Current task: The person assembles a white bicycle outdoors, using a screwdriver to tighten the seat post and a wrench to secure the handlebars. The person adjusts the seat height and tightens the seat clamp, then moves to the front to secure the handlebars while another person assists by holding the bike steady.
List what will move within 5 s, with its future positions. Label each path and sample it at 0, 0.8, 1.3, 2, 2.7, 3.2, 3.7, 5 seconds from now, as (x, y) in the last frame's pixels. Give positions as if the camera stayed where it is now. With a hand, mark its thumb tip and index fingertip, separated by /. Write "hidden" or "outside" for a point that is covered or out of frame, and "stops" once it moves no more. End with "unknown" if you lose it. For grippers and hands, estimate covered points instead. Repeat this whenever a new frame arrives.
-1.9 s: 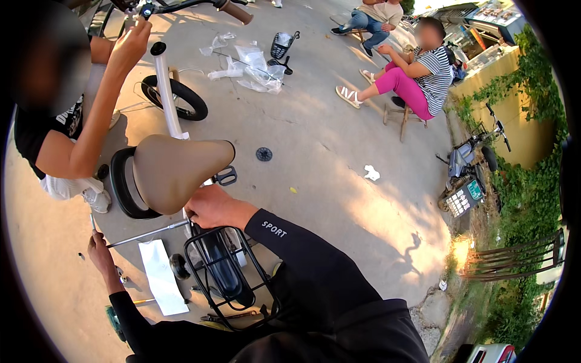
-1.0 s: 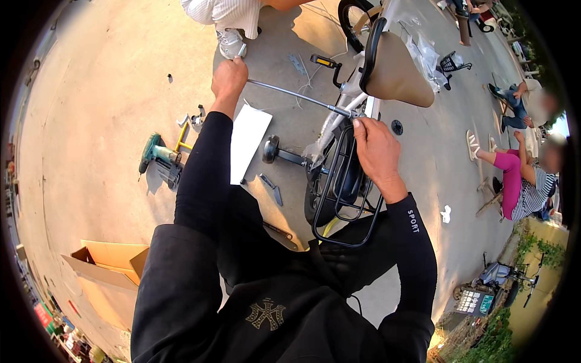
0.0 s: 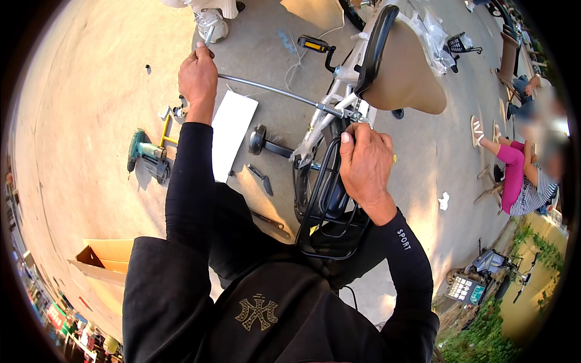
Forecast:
silver T-handle socket wrench: (272, 89) (258, 80) (225, 67) (237, 78) (235, 81) (233, 81) (231, 81) (273, 93)
left hand: (202, 44)/(211, 58) (205, 53)/(210, 51) (212, 59)/(215, 47) (196, 72)/(194, 42) (203, 74)/(206, 74) (199, 76)/(199, 86) stops
right hand: (345, 135)/(351, 135) (335, 131)/(345, 130) (211, 55)/(228, 56) (193, 35)/(190, 41) (201, 35)/(197, 37) (201, 37)/(198, 39) (192, 42)/(195, 39) (190, 46)/(206, 35)

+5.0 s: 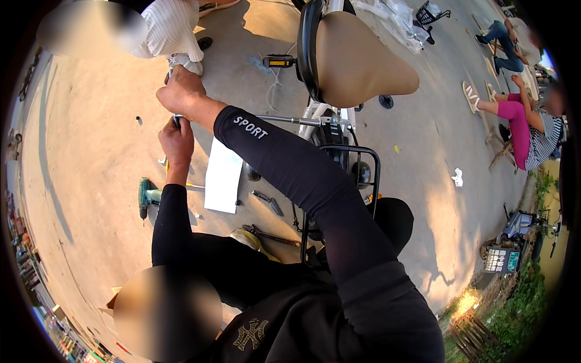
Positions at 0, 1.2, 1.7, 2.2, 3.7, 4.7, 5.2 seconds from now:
silver T-handle socket wrench: (254, 117) (213, 122) (113, 122) (157, 293) hidden (399, 198) (399, 198)
left hand: (183, 115)/(184, 123) (159, 115)/(175, 124) (110, 139)/(108, 156) unknown
right hand: (165, 93)/(177, 78) (184, 116)/(195, 101) (267, 154)/(271, 123) (253, 247)/(237, 220) (420, 196)/(409, 182) (418, 158)/(410, 123) (420, 146)/(418, 140)

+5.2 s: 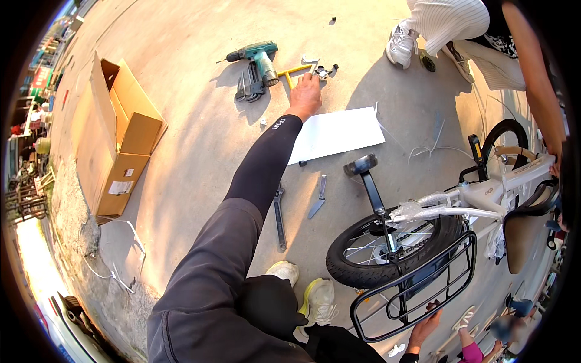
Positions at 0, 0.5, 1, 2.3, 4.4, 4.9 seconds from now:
stubby yellow-orange screwdriver: (367, 298) (367, 298) (365, 295) (347, 267) (543, 281) (548, 269)
left hand: (316, 91)/(314, 83) (317, 136)/(319, 122) (306, 229)/(317, 218) (288, 243)/(290, 236) (536, 280)/(543, 273) unknown
right hand: (434, 307)/(434, 302) (378, 316)/(383, 311) (363, 305)/(368, 300) (336, 277)/(343, 270) (541, 285)/(543, 275) unknown

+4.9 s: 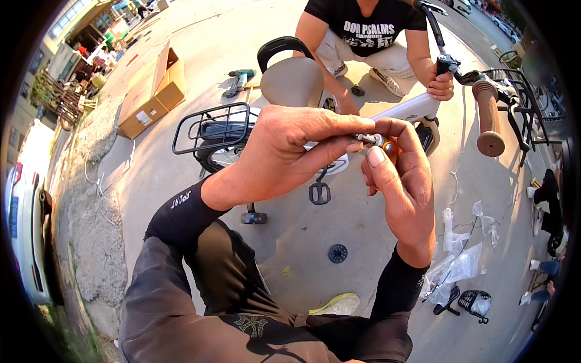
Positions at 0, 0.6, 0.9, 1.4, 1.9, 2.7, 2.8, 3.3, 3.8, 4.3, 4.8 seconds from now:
stubby yellow-orange screwdriver: (384, 144) (340, 239) (344, 217) (353, 224) (376, 225) (351, 205) (358, 205) (360, 215) (350, 198) (356, 198) (352, 208)
left hand: (347, 145)/(364, 125) (321, 229)/(333, 218) (326, 211)/(332, 199) (340, 224)/(350, 216) (368, 223)/(373, 218) (341, 198)/(345, 189) (342, 200)/(349, 189) (345, 210)/(346, 202) (353, 188)/(339, 199) (359, 200)/(348, 203) (357, 205)/(344, 208)
right hand: (375, 150)/(370, 131) (340, 225)/(331, 230) (340, 205)/(332, 212) (355, 223)/(347, 227) (377, 222)/(372, 228) (355, 211)/(347, 201) (358, 213)/(349, 203) (354, 216)/(353, 213) (352, 209)/(352, 203) (358, 212)/(360, 207) (353, 219)/(358, 214)

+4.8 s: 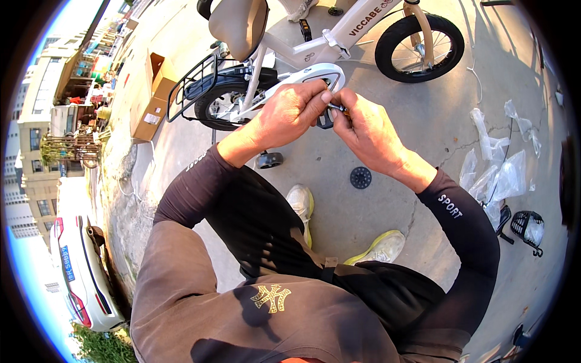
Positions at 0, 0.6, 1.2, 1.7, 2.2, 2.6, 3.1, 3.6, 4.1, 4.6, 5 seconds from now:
stubby yellow-orange screwdriver: (330, 102) (333, 107) (344, 95) (353, 91) (368, 81) (368, 59) (365, 56) (364, 52) (359, 50) (362, 56) (363, 56)
left hand: (330, 95)/(324, 106) (333, 95)/(327, 115) (341, 86)/(346, 96) (345, 77)/(349, 87) (357, 69)/(363, 81) (349, 57)/(357, 63) (346, 57)/(356, 57) stops
right hand: (337, 114)/(341, 108) (336, 117)/(341, 109) (351, 100)/(349, 105) (358, 85)/(354, 90) (370, 81)/(367, 77) (365, 60)/(368, 59) (363, 58)/(365, 57) (364, 55)/(363, 51) (358, 52)/(358, 47) (363, 58)/(361, 58) (361, 57)/(364, 56)

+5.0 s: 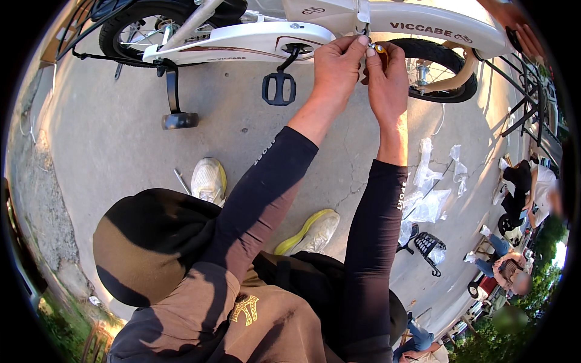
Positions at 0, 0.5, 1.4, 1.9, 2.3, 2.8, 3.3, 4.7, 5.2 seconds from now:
stubby yellow-orange screwdriver: (378, 48) (377, 43) (376, 44) (380, 39) (381, 40) (387, 38) (384, 36) (378, 33) (379, 34)
right hand: (376, 49)/(376, 47) (374, 47)/(378, 43) (374, 50)/(372, 40) (376, 44)/(379, 36) (376, 43)/(380, 36) (382, 40)/(384, 33) (379, 40)/(379, 31) (383, 36)/(381, 25) (375, 35)/(377, 28)

